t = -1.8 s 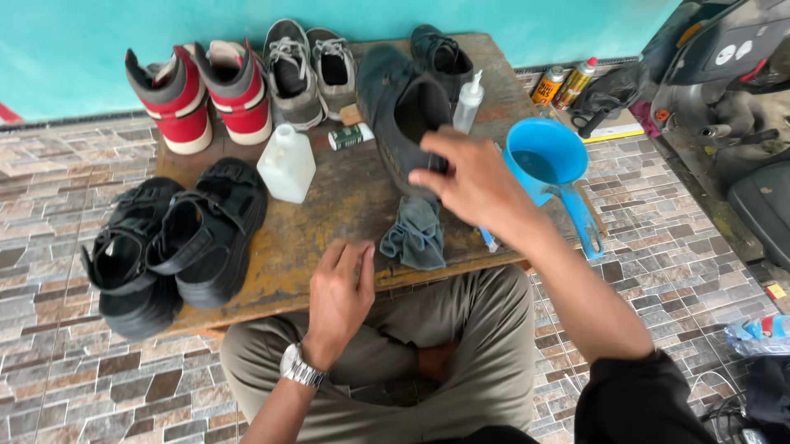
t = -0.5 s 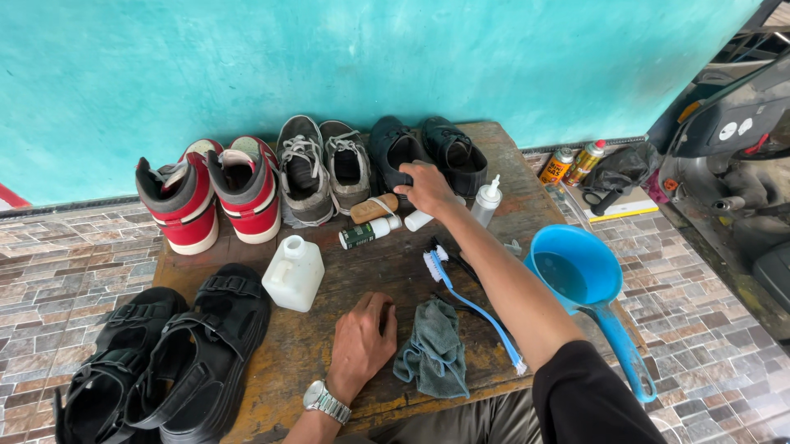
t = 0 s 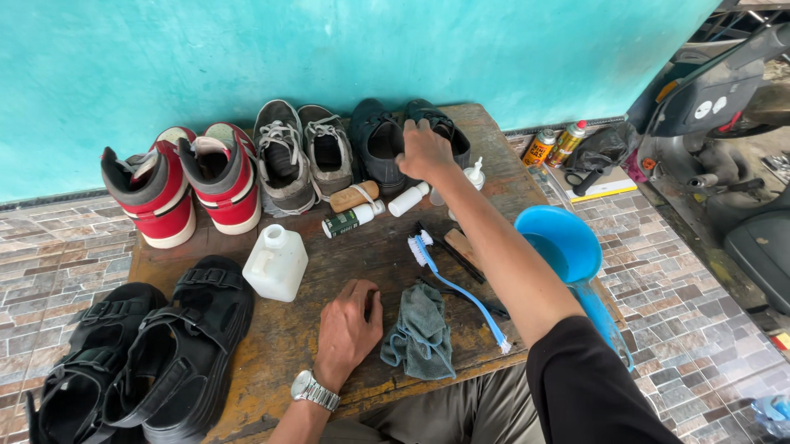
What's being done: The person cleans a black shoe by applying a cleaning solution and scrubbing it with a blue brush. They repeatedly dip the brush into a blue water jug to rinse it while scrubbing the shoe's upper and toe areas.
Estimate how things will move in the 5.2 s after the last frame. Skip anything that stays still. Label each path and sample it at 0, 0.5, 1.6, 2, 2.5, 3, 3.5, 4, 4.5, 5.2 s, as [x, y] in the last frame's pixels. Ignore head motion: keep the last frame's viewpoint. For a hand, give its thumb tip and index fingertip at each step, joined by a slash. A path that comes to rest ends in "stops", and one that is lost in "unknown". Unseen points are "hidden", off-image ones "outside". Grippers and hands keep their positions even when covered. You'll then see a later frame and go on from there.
black leather shoe: [441, 131] [432, 126] [361, 285] [341, 316] [336, 334] [337, 333] [337, 315] [339, 326] [338, 320] [342, 327]
left hand: [376, 296]/[375, 294] [375, 296]/[375, 297] [370, 319]/[341, 312] [313, 356]/[313, 343] [298, 361]/[294, 356] [264, 359]/[267, 360] [371, 371]/[345, 366] [364, 376]/[337, 378] [341, 329]/[332, 343] [338, 328]/[333, 366]
right hand: [397, 157]/[408, 136] [436, 167]/[437, 171] [362, 370]/[373, 373] [328, 406]/[327, 398] [362, 337]/[369, 331] [376, 319]/[375, 316] [429, 285]/[427, 279] [397, 317]/[384, 310] [353, 315]/[352, 305] [367, 302]/[366, 306]

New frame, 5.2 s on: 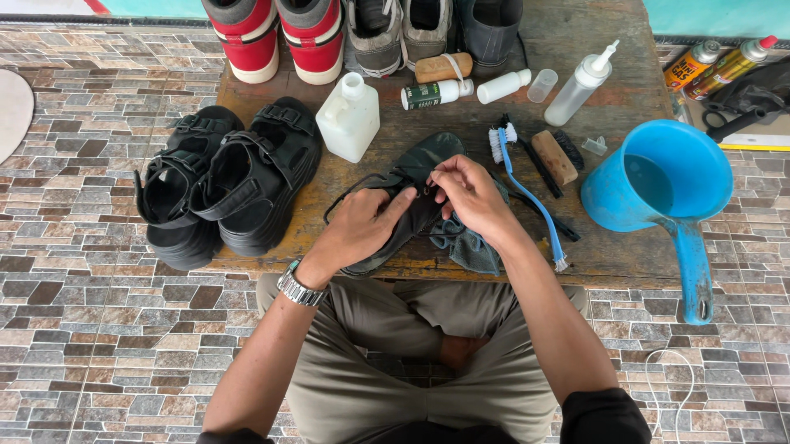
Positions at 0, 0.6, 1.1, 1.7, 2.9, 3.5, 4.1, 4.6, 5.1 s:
black leather shoe: [405, 195] [408, 192] [408, 186] [408, 204] [416, 209] [408, 208] [392, 208] [400, 209] [401, 209]
grey-blue cloth: [472, 241] [472, 241] [489, 228] [561, 234] [501, 253] stops
left hand: [404, 189]/[390, 226] [403, 200]/[391, 221] [386, 191]/[389, 201] [391, 214]/[405, 211] [400, 215]/[402, 179] [392, 205]/[389, 170] [402, 278]/[406, 275] [359, 172]/[372, 178] [388, 155]/[404, 160]
right hand: [437, 176]/[434, 180] [492, 171]/[490, 167] [481, 250]/[486, 188] [553, 225]/[562, 210] [441, 255]/[433, 179] [442, 245]/[418, 163] [447, 242]/[417, 165] stops

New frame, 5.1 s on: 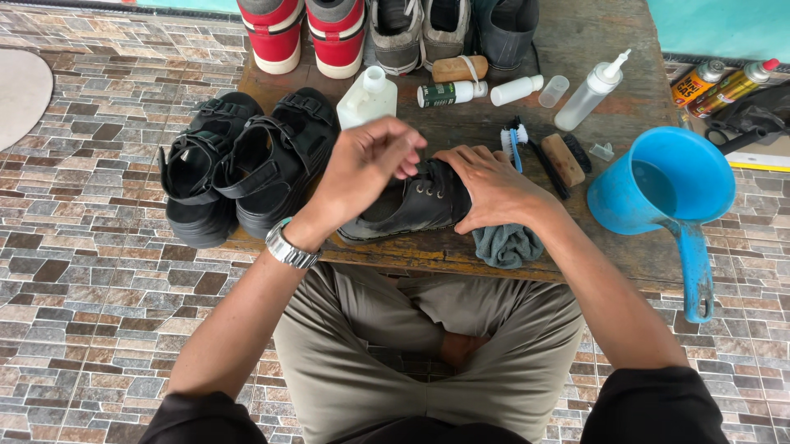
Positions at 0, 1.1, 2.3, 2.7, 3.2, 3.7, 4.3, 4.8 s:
black leather shoe: [413, 200] [406, 197] [436, 187] [433, 190] [442, 178] stops
grey-blue cloth: [506, 244] [506, 244] [502, 214] [455, 183] [444, 205] [500, 194] [485, 220] [485, 220]
blue long-handled brush: [516, 153] [516, 153] [516, 153] [516, 153] [516, 153] [516, 153] [516, 153] [554, 182]
left hand: [411, 139]/[425, 145] [375, 175]/[365, 165] [429, 201]/[398, 220] [429, 169]/[407, 203] [423, 165]/[405, 202] [433, 179]/[408, 210] [440, 197]/[401, 216] [444, 198]/[407, 208]
right hand: [457, 230]/[435, 156] [434, 195]/[439, 158] [495, 239]/[516, 205] [448, 210]/[465, 175] [430, 230]/[442, 196] [496, 214]/[511, 181] [540, 212]/[542, 205] [543, 198]/[549, 193]

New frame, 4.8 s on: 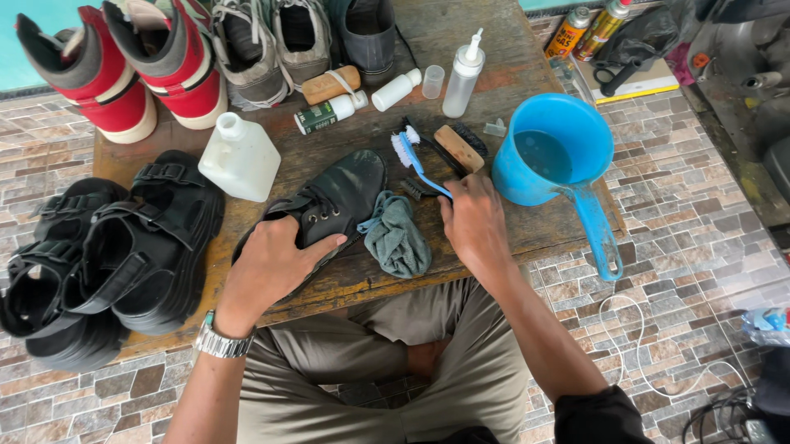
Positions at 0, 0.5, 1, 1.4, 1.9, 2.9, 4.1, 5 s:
black leather shoe: [321, 212] [317, 211] [306, 213] [304, 214] [299, 222] [330, 212] [326, 210] [308, 223]
blue long-handled brush: [438, 186] [439, 179] [417, 186] [427, 186] [414, 196] [605, 144] [629, 147] [435, 206]
left hand: [335, 234]/[297, 259] [337, 236]/[296, 260] [335, 236]/[296, 258] [332, 234]/[294, 258] [332, 237]/[295, 260] [342, 239]/[292, 260] [342, 239]/[292, 260] [328, 213]/[287, 228]
right hand: [444, 196]/[448, 189] [450, 186]/[449, 187] [428, 188]/[432, 191] [439, 191]/[444, 184] [422, 194]/[427, 191] [578, 144]/[579, 138] [596, 146]/[603, 149] [447, 210]/[438, 210]

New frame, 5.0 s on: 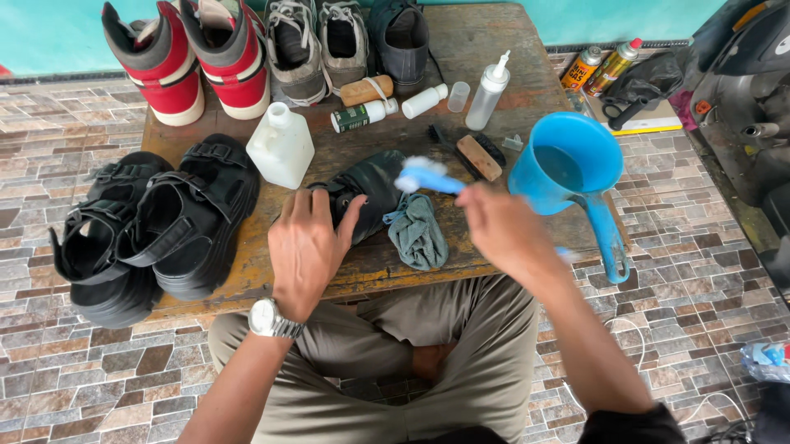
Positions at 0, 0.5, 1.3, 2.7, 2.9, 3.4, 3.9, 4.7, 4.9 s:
black leather shoe: [352, 200] [354, 218] stops
blue long-handled brush: [467, 194] [454, 213] [447, 203] [413, 222] [412, 222] [411, 220] [411, 222] [423, 218] [440, 220]
clear pump bottle: [488, 92] [488, 92] [490, 60] [357, 162] [356, 163] [357, 163] [356, 164] [365, 158] [386, 129]
left hand: [361, 200]/[324, 210] [446, 148]/[448, 133] [502, 65]/[496, 15] [339, 180]/[366, 148] [341, 179]/[366, 145] [340, 177]/[367, 143] [339, 179]/[364, 148] [359, 175]/[371, 129] [394, 149]/[392, 81]
right hand: [470, 207]/[460, 209] [442, 207]/[436, 193] [448, 207]/[442, 213] [409, 210]/[394, 212] [408, 212]/[395, 213] [407, 211]/[394, 214] [407, 211]/[394, 214] [417, 207]/[405, 210] [435, 209]/[422, 211]

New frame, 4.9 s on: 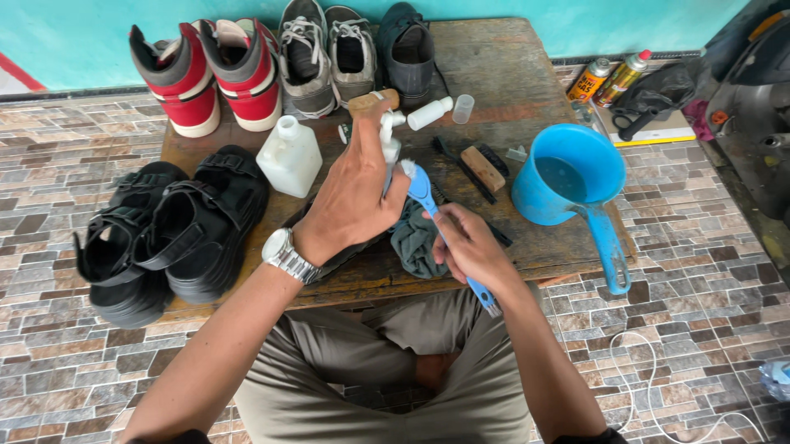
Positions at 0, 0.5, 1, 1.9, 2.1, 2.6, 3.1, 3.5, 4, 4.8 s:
black leather shoe: [352, 247] [352, 247] [352, 247] [354, 210] [344, 213] [345, 217] [333, 220] [332, 218] [332, 223] [334, 244]
grey-blue cloth: [417, 243] [417, 243] [417, 243] [417, 243] [407, 232] [427, 218] [432, 226] stops
blue long-handled brush: [442, 229] [442, 226] [448, 228] [443, 232] [414, 252] [449, 215] [393, 258] [385, 270] [378, 270] [387, 244]
clear pump bottle: [388, 142] [496, 88] [490, 101] [483, 113] stops
left hand: [395, 161]/[393, 97] [500, 101]/[507, 72] [493, 112]/[495, 88] [364, 245]/[329, 251] [355, 246]/[332, 253] [342, 229]/[330, 253] [319, 212]/[315, 247] [314, 215]/[315, 247] [313, 216]/[317, 246] [320, 231]/[320, 248]
right hand: [437, 218]/[425, 220] [437, 225]/[426, 226] [448, 218]/[424, 214] [438, 228]/[429, 234] [408, 245]/[401, 250] [446, 209]/[439, 211] [387, 257]/[394, 293] [379, 271]/[398, 308] [372, 274]/[392, 307] [384, 248]/[393, 286]

